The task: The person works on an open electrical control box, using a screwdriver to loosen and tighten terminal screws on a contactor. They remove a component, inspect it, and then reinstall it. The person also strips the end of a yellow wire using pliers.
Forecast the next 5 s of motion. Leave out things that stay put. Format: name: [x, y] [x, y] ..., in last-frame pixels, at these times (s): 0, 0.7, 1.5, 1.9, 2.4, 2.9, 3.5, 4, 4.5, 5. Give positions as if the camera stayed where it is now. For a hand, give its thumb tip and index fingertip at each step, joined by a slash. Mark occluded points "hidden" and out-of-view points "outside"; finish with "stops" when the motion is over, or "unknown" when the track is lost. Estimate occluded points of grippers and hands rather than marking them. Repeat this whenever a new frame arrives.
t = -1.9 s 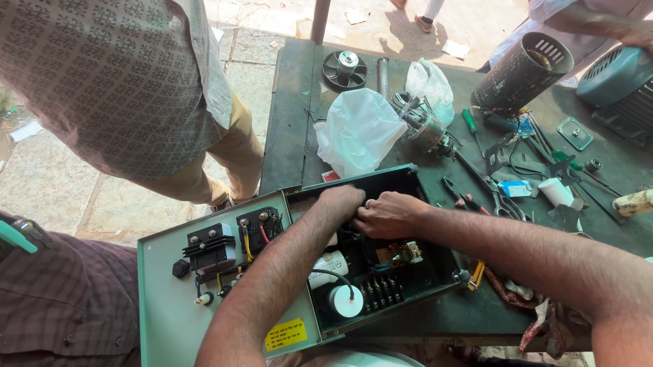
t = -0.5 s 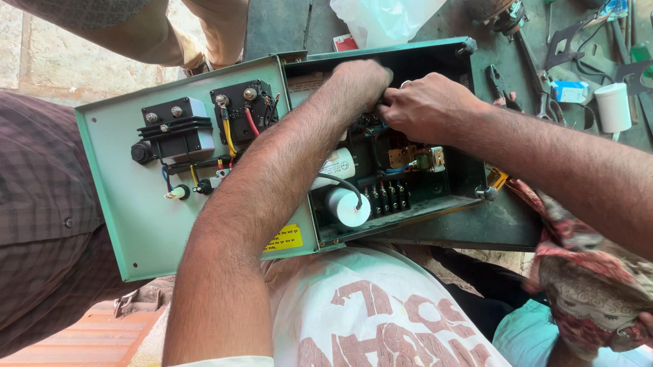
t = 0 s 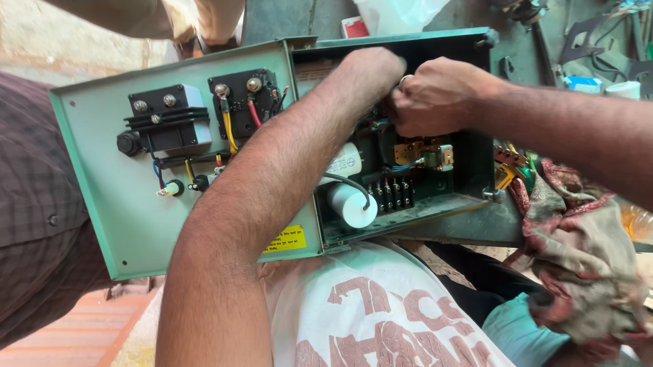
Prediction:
yellow-handled screwdriver: hidden hidden [462, 178] [426, 190] [417, 188] [415, 199] [414, 176] [498, 128] [507, 139] [490, 143]
black wire: [347, 180] [336, 173] [306, 213] [364, 207] [361, 216] [362, 215] [383, 201] [394, 124] [382, 112] [377, 115]
white cylindrical capacitor: [354, 206] [354, 206] [354, 206] [354, 206] [354, 206] [354, 206] [354, 206] [331, 221] [336, 214] [336, 221]
left hand: [383, 105]/[384, 89] [369, 89]/[381, 83] [268, 168]/[264, 158] [357, 245]/[353, 230] [363, 274]/[356, 254] [360, 264]/[355, 242] [396, 237]/[376, 222] [388, 124]/[381, 118] [361, 106]/[363, 106] [360, 109]/[359, 111]
right hand: [408, 106]/[417, 100] [418, 128]/[419, 119] [456, 184]/[462, 166] [388, 186]/[386, 163] [380, 185]/[377, 173] [373, 197]/[371, 179] [378, 190]/[376, 179] [477, 143]/[475, 124] [485, 143]/[488, 128] [469, 145]/[471, 135]

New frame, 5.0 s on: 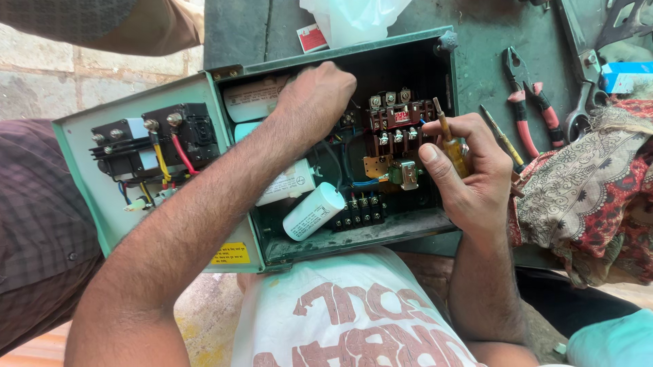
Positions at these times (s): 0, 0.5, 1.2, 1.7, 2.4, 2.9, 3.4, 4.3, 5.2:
yellow-handled screwdriver: [451, 143] [439, 139] [380, 133] [341, 121] [325, 115] [331, 115] [333, 108] [328, 116] [341, 116]
left hand: [334, 98]/[334, 99] [339, 105]/[341, 101] [342, 110]/[348, 102] [343, 120]/[357, 99] [350, 118]/[362, 102] [353, 117]/[363, 100] [351, 118]/[361, 101] [349, 118]/[362, 98] [346, 120]/[362, 95]
right hand: [424, 145]/[430, 132] [414, 142]/[421, 122] [377, 138]/[394, 122] [345, 127]/[342, 116] [330, 125]/[330, 103] [344, 124]/[332, 109] [336, 128]/[334, 110] [331, 132]/[336, 111] [347, 126]/[352, 110]

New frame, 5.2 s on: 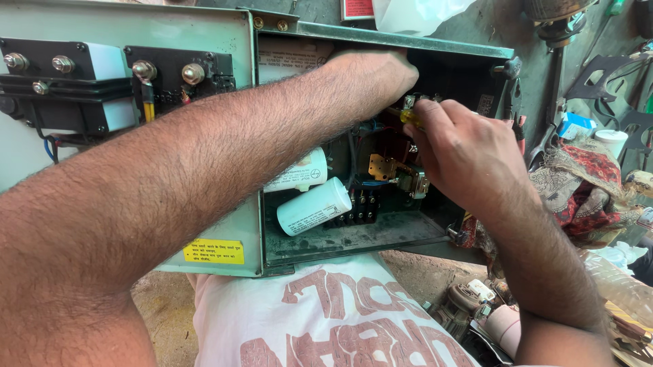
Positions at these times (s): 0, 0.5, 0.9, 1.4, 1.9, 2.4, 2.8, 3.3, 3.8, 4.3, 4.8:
yellow-handled screwdriver: [408, 116] [402, 114] [401, 113] [398, 114] [404, 115] [406, 109] [420, 109] [437, 109] [457, 110] [424, 108] [411, 104]
left hand: [371, 109]/[391, 86] [373, 109]/[392, 87] [379, 107]/[392, 89] [381, 106]/[392, 91] [374, 108]/[393, 88] [386, 92]/[395, 83] [396, 58]/[396, 56] [380, 84]/[382, 84] [374, 81]/[377, 81] [378, 87]/[382, 83] [379, 91]/[385, 84]
right hand: [412, 130]/[423, 115] [415, 137]/[413, 106] [419, 131]/[411, 104] [395, 132]/[411, 108] [401, 126]/[426, 121] [412, 127]/[425, 117] [431, 107]/[446, 94] [428, 127]/[446, 128] [461, 120]/[477, 115] [421, 125]/[434, 109] [408, 118]/[424, 107]

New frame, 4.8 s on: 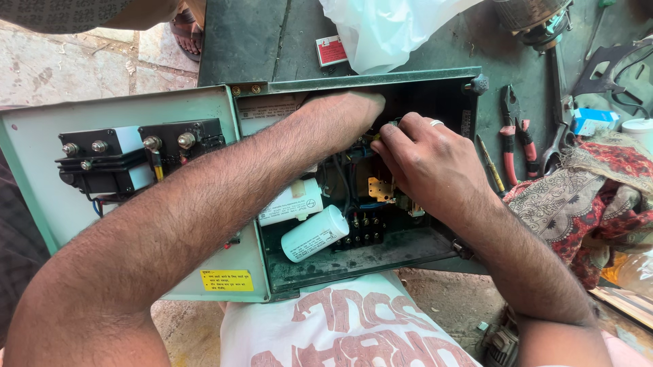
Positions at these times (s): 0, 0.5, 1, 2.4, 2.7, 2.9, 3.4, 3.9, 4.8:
yellow-handled screwdriver: [379, 137] [387, 137] [394, 145] [450, 182] [448, 186] [496, 196] [485, 199] [474, 200] [485, 188]
black wire: hidden hidden hidden [396, 177] [393, 158] [377, 130] hidden hidden hidden
left hand: [361, 127]/[367, 119] [364, 126]/[369, 117] [356, 136]/[366, 127] [392, 192]/[396, 183] [386, 167]/[383, 157] [367, 130]/[365, 125] [349, 122]/[350, 120] [343, 122]/[350, 113] [352, 121]/[356, 122]
right hand: [378, 149]/[391, 137] [386, 155]/[376, 136] [397, 158]/[406, 141] [411, 191]/[401, 188] [415, 199]/[397, 175] [457, 202]/[437, 180] [450, 206]/[434, 194] [440, 208]/[426, 196] [450, 184]/[454, 169]

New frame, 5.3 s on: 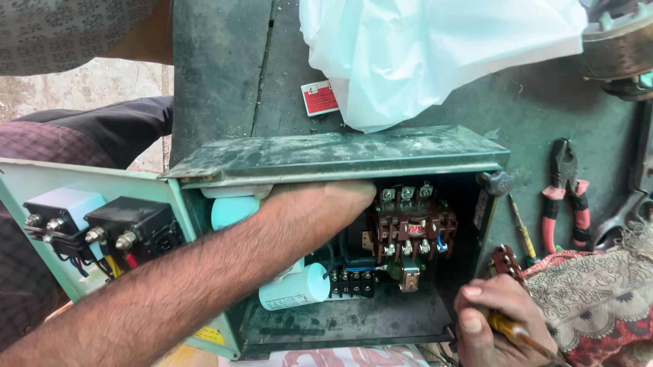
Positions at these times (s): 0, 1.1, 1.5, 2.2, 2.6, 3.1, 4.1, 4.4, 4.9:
yellow-handled screwdriver: [513, 330] [510, 329] outside [361, 304] [337, 257] [343, 250] [341, 240] [336, 239] [330, 241]
left hand: [345, 197]/[347, 193] [356, 190]/[357, 189] [358, 195]/[368, 190] [358, 193]/[379, 179] [361, 196]/[382, 179] [364, 199]/[380, 181] unknown
right hand: [469, 304]/[477, 285] [476, 312]/[486, 280] outside/[487, 330] [370, 318]/[373, 308] [344, 273]/[347, 256] [347, 264]/[354, 249] [338, 260]/[337, 243] [340, 257]/[336, 245] [337, 257]/[343, 237]

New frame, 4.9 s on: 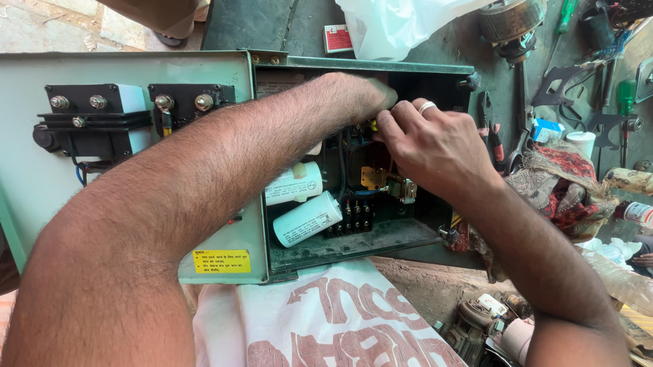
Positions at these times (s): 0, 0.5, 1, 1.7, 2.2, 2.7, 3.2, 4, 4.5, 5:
right hand: [382, 137]/[388, 117] [370, 136]/[388, 119] [377, 141]/[404, 128] [376, 140]/[391, 113] [388, 138]/[387, 119] [390, 137]/[394, 113] [378, 132]/[402, 129] [395, 136]/[403, 124] [390, 124]/[404, 121] [388, 130]/[384, 123]

